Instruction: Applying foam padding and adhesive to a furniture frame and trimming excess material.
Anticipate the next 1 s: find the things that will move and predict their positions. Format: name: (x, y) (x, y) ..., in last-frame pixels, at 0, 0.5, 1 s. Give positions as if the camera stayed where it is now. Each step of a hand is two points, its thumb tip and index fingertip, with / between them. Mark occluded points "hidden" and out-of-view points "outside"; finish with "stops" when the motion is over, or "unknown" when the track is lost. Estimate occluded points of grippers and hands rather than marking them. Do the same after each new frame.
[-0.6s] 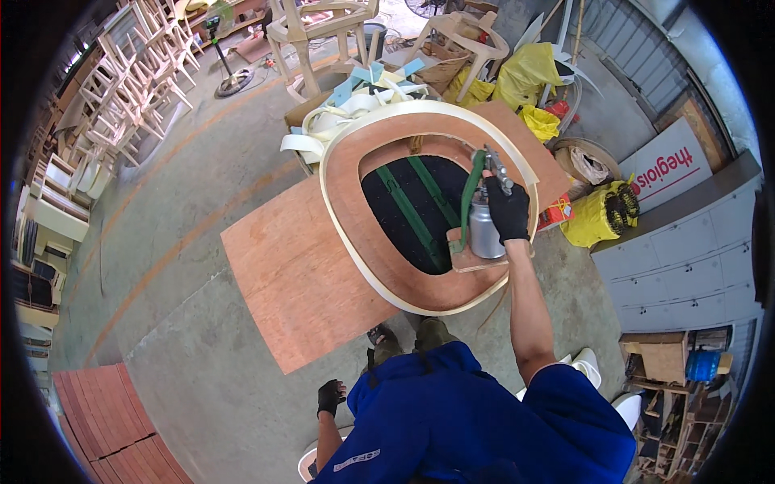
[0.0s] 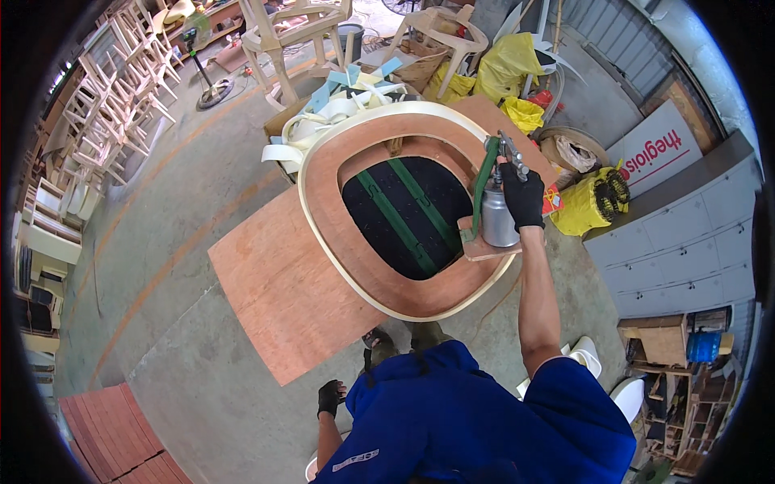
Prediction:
metal adhesive spray gun: (499, 203) (499, 210) (531, 229)
right hand: (500, 162)/(504, 176) (500, 172)/(501, 178) (529, 188)/(531, 195)

